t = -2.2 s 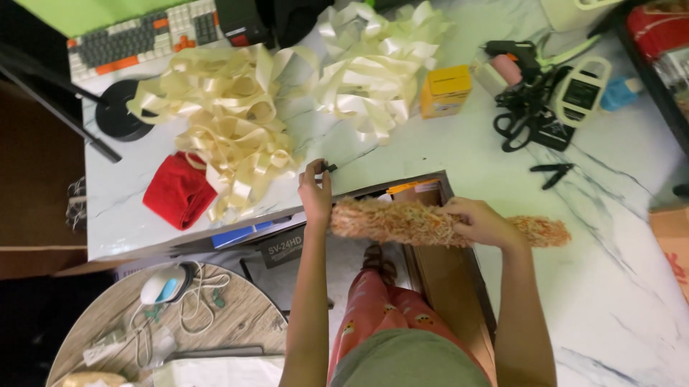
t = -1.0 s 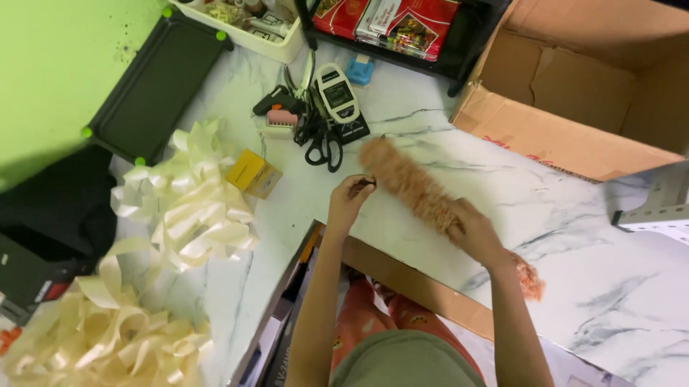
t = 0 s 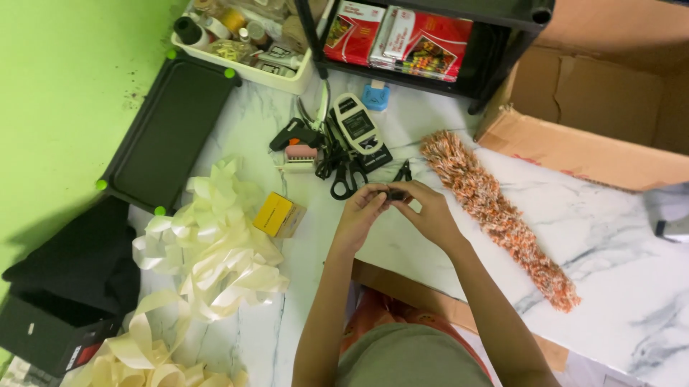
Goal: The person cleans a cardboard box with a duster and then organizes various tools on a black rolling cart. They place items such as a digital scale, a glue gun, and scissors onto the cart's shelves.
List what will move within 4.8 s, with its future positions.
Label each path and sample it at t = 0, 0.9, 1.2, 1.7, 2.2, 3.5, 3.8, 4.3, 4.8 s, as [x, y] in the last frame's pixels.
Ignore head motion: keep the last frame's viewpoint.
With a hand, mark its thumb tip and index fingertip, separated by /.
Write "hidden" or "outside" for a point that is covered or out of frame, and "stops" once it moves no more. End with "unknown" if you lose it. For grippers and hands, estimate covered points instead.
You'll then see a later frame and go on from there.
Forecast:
orange fluffy duster: [498, 215] [498, 215] [498, 215] [507, 195] [491, 206] [454, 194] [485, 166] [470, 187] [471, 185]
small black clip tool: [393, 196] [387, 146] [403, 56] outside outside stops
small black cutting pliers: [404, 172] [404, 172] [404, 172] [404, 172] [404, 172] hidden [381, 102] outside outside
left hand: [383, 196]/[386, 190] [382, 156]/[378, 140] [414, 67]/[412, 41] outside [386, 122]/[388, 121] [387, 135]/[408, 130] [375, 90]/[389, 83] outside outside
right hand: [393, 206]/[391, 183] [393, 155]/[393, 135] [421, 143]/[430, 113] [442, 150]/[450, 122] [460, 206]/[468, 158] [449, 205]/[437, 169] [473, 185]/[477, 152] [443, 190]/[424, 169] [449, 188]/[426, 168]

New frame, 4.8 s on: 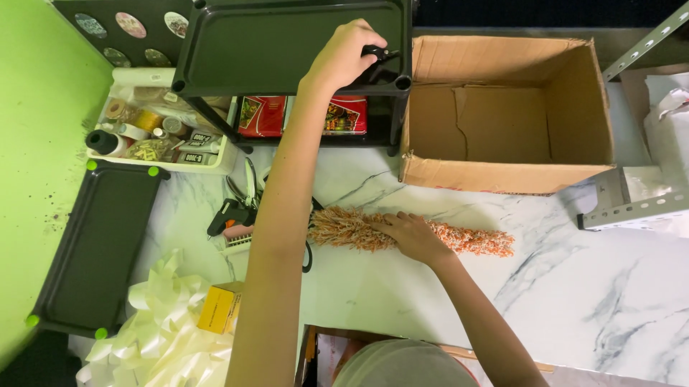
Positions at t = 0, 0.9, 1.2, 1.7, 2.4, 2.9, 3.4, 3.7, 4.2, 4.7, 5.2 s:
orange fluffy duster: [409, 233] [408, 232] [411, 231] [414, 232] [418, 228] [396, 233] [358, 218] [367, 213] [390, 219] [388, 234] [435, 252]
small black cutting pliers: [377, 54] [368, 41] [374, 41] [372, 31] [376, 37] [376, 37] [376, 37] hidden hidden hidden hidden
black slot puncher with white handle: [274, 195] [274, 195] [274, 195] [274, 195] [274, 195] [274, 195] [281, 225] [266, 242] [254, 259] [264, 284] [258, 291]
left hand: [376, 58]/[382, 44] [370, 47]/[363, 34] [377, 28]/[363, 33] [363, 19]/[364, 6] [327, 85]/[327, 74] [263, 183]/[261, 186] [269, 187]/[277, 187] [264, 187]/[268, 172] [305, 238]/[276, 242] [322, 256]/[263, 248] [315, 266]/[289, 228]
right hand: [396, 236]/[371, 222] [392, 238]/[368, 221] [396, 234]/[368, 219] [397, 235]/[370, 218] [405, 228]/[386, 201] [388, 237]/[385, 202] [362, 228]/[352, 199] [373, 229]/[355, 200] [409, 229]/[384, 197] [401, 248]/[374, 219] [411, 260]/[385, 251]

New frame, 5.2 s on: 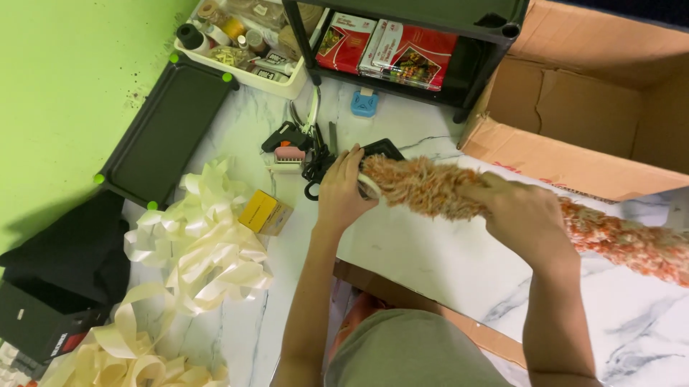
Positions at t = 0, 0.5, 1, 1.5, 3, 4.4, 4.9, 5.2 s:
orange fluffy duster: [517, 207] [530, 208] [518, 208] [474, 206] [426, 204] [397, 205] [450, 204] [441, 191]
black slot puncher with white handle: [366, 172] [357, 172] [324, 172] [355, 171] [338, 165] [333, 212] [300, 182] [344, 173]
left hand: [374, 197]/[361, 151] [364, 199]/[357, 153] [347, 198]/[355, 145] [363, 201]/[346, 146] [303, 159]/[326, 152] [311, 167]/[335, 152] [287, 164]/[303, 138] [349, 171]/[325, 130]
right hand: [483, 212]/[456, 197] [511, 202]/[493, 182] [497, 203]/[471, 193] [462, 212]/[435, 195] [429, 217]/[412, 196] [421, 220]/[397, 191] [463, 219]/[451, 187] [450, 217]/[434, 186]

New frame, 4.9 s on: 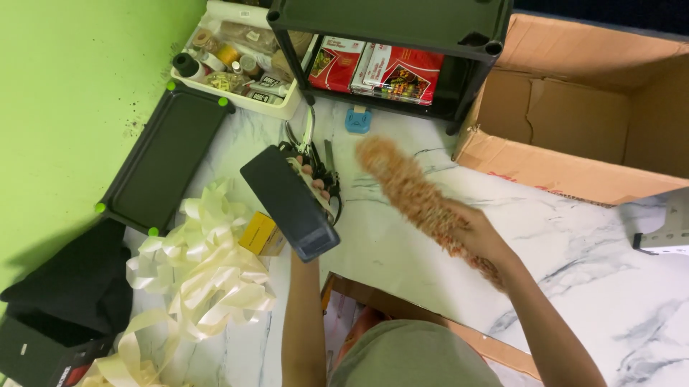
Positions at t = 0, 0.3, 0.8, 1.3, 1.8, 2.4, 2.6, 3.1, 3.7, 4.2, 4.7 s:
orange fluffy duster: [439, 217] [429, 205] [506, 215] [459, 228] [448, 222] [448, 222] [448, 222] [448, 222] [442, 216] [432, 199] [418, 177]
black slot puncher with white handle: [293, 202] [334, 190] [350, 170] outside outside outside outside outside stops
blue craft punch: [357, 120] [357, 120] [357, 120] [357, 120] [357, 120] [357, 120] [357, 120] [357, 120] [357, 120] [348, 138] [338, 154]
left hand: [280, 186]/[295, 160] [339, 190]/[315, 152] [360, 196]/[347, 150] [415, 50]/outside [374, 12]/outside [315, 45]/outside [312, 29]/outside [312, 72]/[309, 58] [363, 140]/[333, 116] [373, 159]/[353, 139] [350, 169]/[333, 141]
right hand: [453, 232]/[440, 201] [440, 230]/[422, 200] [475, 208]/[466, 189] [454, 232]/[434, 217] [413, 102]/[405, 66] [357, 28]/outside [359, 17]/outside [356, 135]/[351, 116] [439, 231]/[440, 203] [432, 210]/[431, 189] [435, 203]/[429, 183]

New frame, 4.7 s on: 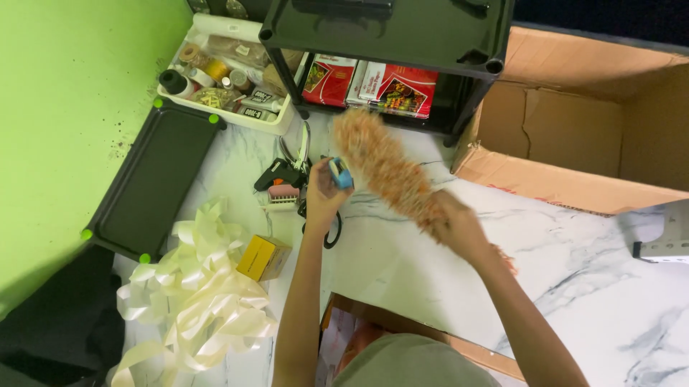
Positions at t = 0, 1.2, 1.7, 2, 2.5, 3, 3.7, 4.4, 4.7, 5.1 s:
orange fluffy duster: [420, 197] [445, 211] [427, 200] [432, 223] [423, 230] [421, 226] [403, 243] [389, 221] [422, 210] [393, 225]
blue craft punch: [340, 174] [332, 179] [324, 161] [304, 89] [305, 30] [302, 36] stops
pink and white hole punch: [282, 197] [282, 197] [282, 197] [282, 197] [282, 197] [282, 197] [281, 212] [297, 200] [316, 192] [330, 211]
left hand: [351, 188]/[333, 160] [338, 199]/[333, 162] [335, 171]/[313, 154] [305, 100]/[287, 86] [318, 39]/[290, 14] [280, 113]/[266, 101] [285, 223]/[291, 212] [304, 193]/[303, 184] [302, 193]/[305, 183] [307, 194]/[321, 186]
right hand: [436, 220]/[429, 200] [444, 225]/[432, 203] [429, 218]/[430, 191] [422, 237]/[411, 211] [421, 241]/[411, 216] [421, 236]/[415, 209] [404, 249]/[398, 224] [404, 233]/[397, 211] [423, 224]/[422, 204] [402, 239]/[397, 213]

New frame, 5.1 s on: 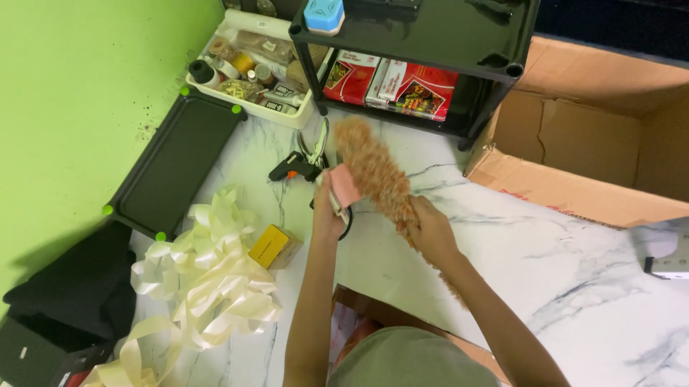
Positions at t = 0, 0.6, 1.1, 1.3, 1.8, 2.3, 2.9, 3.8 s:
orange fluffy duster: [402, 209] [405, 230] [429, 235] [444, 199] [426, 218] [435, 242] stops
pink and white hole punch: [340, 189] [325, 182] [320, 191] [334, 192] [349, 171] [398, 7] [382, 32] [368, 28]
left hand: [319, 174]/[333, 167] [305, 170]/[329, 154] [303, 171]/[329, 160] [313, 173]/[338, 164] [342, 163]/[347, 150] [399, 14]/outside [378, 17]/[393, 14] [379, 10]/[375, 9]
right hand: [411, 225]/[407, 198] [413, 238]/[406, 213] [421, 247]/[411, 217] [440, 216]/[444, 188] [428, 232]/[430, 204] [430, 245]/[430, 222] stops

